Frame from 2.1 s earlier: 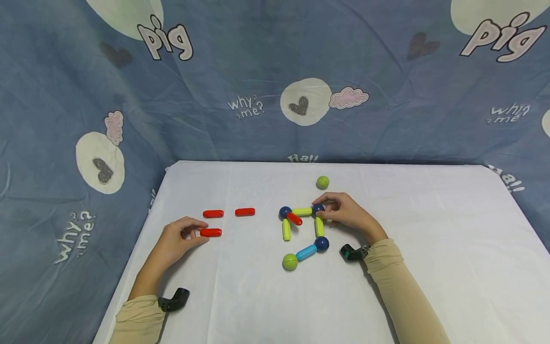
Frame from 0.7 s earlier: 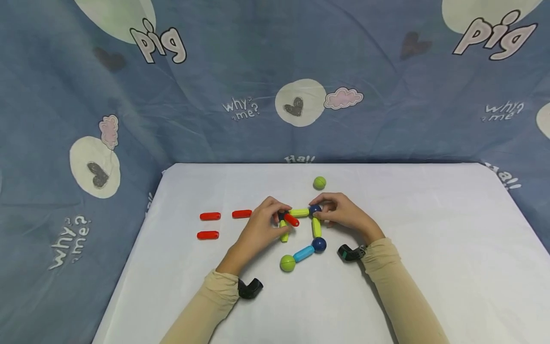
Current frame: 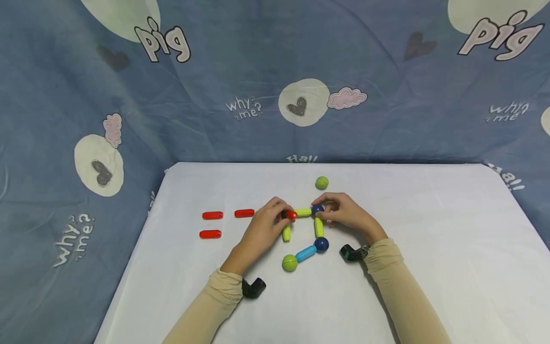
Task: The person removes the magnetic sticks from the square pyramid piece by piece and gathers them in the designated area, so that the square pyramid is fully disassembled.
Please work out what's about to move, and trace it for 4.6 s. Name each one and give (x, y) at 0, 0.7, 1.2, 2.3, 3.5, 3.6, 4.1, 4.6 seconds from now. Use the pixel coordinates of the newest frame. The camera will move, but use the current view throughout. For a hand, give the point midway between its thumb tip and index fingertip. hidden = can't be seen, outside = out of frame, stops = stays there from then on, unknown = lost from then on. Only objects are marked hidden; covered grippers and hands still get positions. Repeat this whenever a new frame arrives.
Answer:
red magnetic stick: (290, 216) (287, 215) (282, 211) (286, 210) (255, 222) (250, 225) (241, 228) (241, 229)
left hand: (285, 216) (281, 216) (278, 214) (277, 213) (245, 224) (240, 227) (229, 231) (229, 232)

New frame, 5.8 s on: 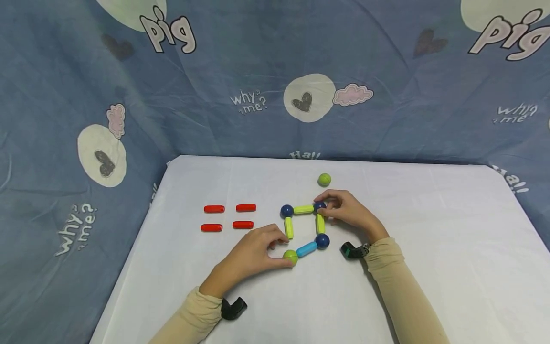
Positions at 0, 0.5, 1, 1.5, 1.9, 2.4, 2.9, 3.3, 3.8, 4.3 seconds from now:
green magnetic ball: (290, 257) (289, 254) (287, 247) (286, 247) (286, 247) (287, 247) (281, 245) (281, 236) (287, 226) (303, 193)
left hand: (283, 253) (285, 255) (283, 247) (283, 247) (282, 247) (283, 247) (276, 245) (276, 236) (282, 227) (298, 193)
right hand: (308, 207) (310, 203) (308, 237) (302, 243) stops

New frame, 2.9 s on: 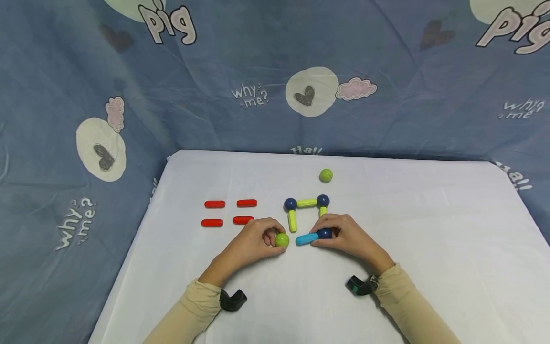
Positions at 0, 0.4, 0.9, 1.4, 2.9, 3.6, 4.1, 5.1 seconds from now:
green magnetic ball: (282, 241) (282, 232) (288, 223) (305, 189) (308, 181) stops
left hand: (277, 241) (277, 232) (283, 223) (300, 189) (303, 179) (302, 176) (305, 177) (300, 238)

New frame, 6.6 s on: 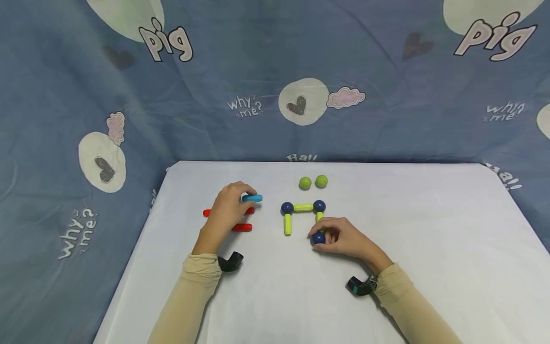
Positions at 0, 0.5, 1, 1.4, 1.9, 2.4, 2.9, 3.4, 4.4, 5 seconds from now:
dark blue magnetic ball: (318, 239) (318, 239) (318, 239) (317, 239) (316, 239) (330, 223) (342, 184) stops
dark blue magnetic ball: (287, 208) (287, 208) (287, 208) (287, 208) (287, 209) (290, 210) (295, 215) stops
dark blue magnetic ball: (320, 206) (320, 206) (320, 206) (320, 206) (320, 206) (322, 208) (328, 215) stops
yellow-green magnetic stick: (303, 207) (303, 207) (303, 207) (303, 207) (303, 207) (306, 210) (312, 215) stops
yellow-green magnetic stick: (320, 217) (320, 217) (320, 217) (320, 217) (320, 217) (322, 226) (327, 232) stops
left hand: (249, 200) (241, 198) (241, 197) (246, 194) (282, 210) (286, 213) (291, 217) stops
right hand: (304, 241) (304, 242) (303, 242) (303, 242) (304, 240) (320, 222) (332, 183) stops

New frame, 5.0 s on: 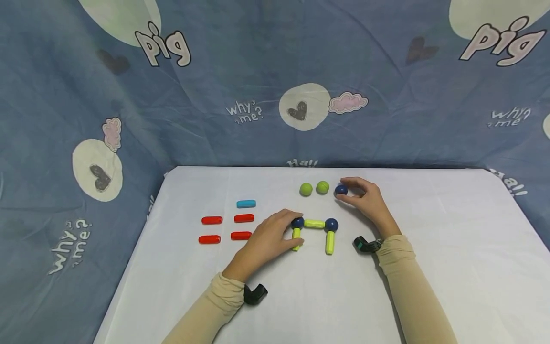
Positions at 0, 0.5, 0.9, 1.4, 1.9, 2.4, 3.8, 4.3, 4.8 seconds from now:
dark blue magnetic ball: (297, 223) (297, 223) (298, 222) (301, 221) (310, 227) stops
dark blue magnetic ball: (332, 225) (332, 225) (332, 225) (333, 237) (320, 262) stops
yellow-green magnetic stick: (297, 239) (296, 239) (296, 239) (294, 235) (294, 230) (295, 229) (297, 231) (285, 226) (275, 204)
yellow-green magnetic stick: (315, 224) (315, 224) (315, 224) (316, 230) (316, 244) stops
yellow-green magnetic stick: (330, 243) (330, 243) (330, 243) (325, 253) (302, 265) stops
left hand: (294, 227) (294, 227) (291, 225) (290, 225) (287, 230) (288, 232) (287, 233) (276, 226) (266, 205)
right hand: (330, 188) (331, 188) (334, 184) (299, 212) (303, 225) stops

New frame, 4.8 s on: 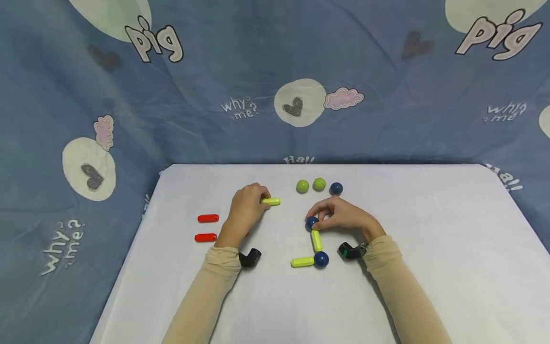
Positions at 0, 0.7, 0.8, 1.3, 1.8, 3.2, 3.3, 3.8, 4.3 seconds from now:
dark blue magnetic ball: (311, 224) (311, 223) (311, 223) (311, 223) (311, 223) (299, 214) stops
dark blue magnetic ball: (321, 259) (321, 259) (321, 259) (321, 259) (321, 259) (315, 244) stops
yellow-green magnetic stick: (316, 241) (316, 241) (316, 241) (316, 241) (316, 241) (307, 228) stops
yellow-green magnetic stick: (302, 262) (302, 262) (302, 262) (302, 262) (302, 262) (300, 248) stops
left hand: (262, 202) (260, 199) (260, 199) (277, 206) (298, 253) stops
right hand: (303, 223) (302, 223) (303, 222) (303, 222) (303, 222) (308, 244) stops

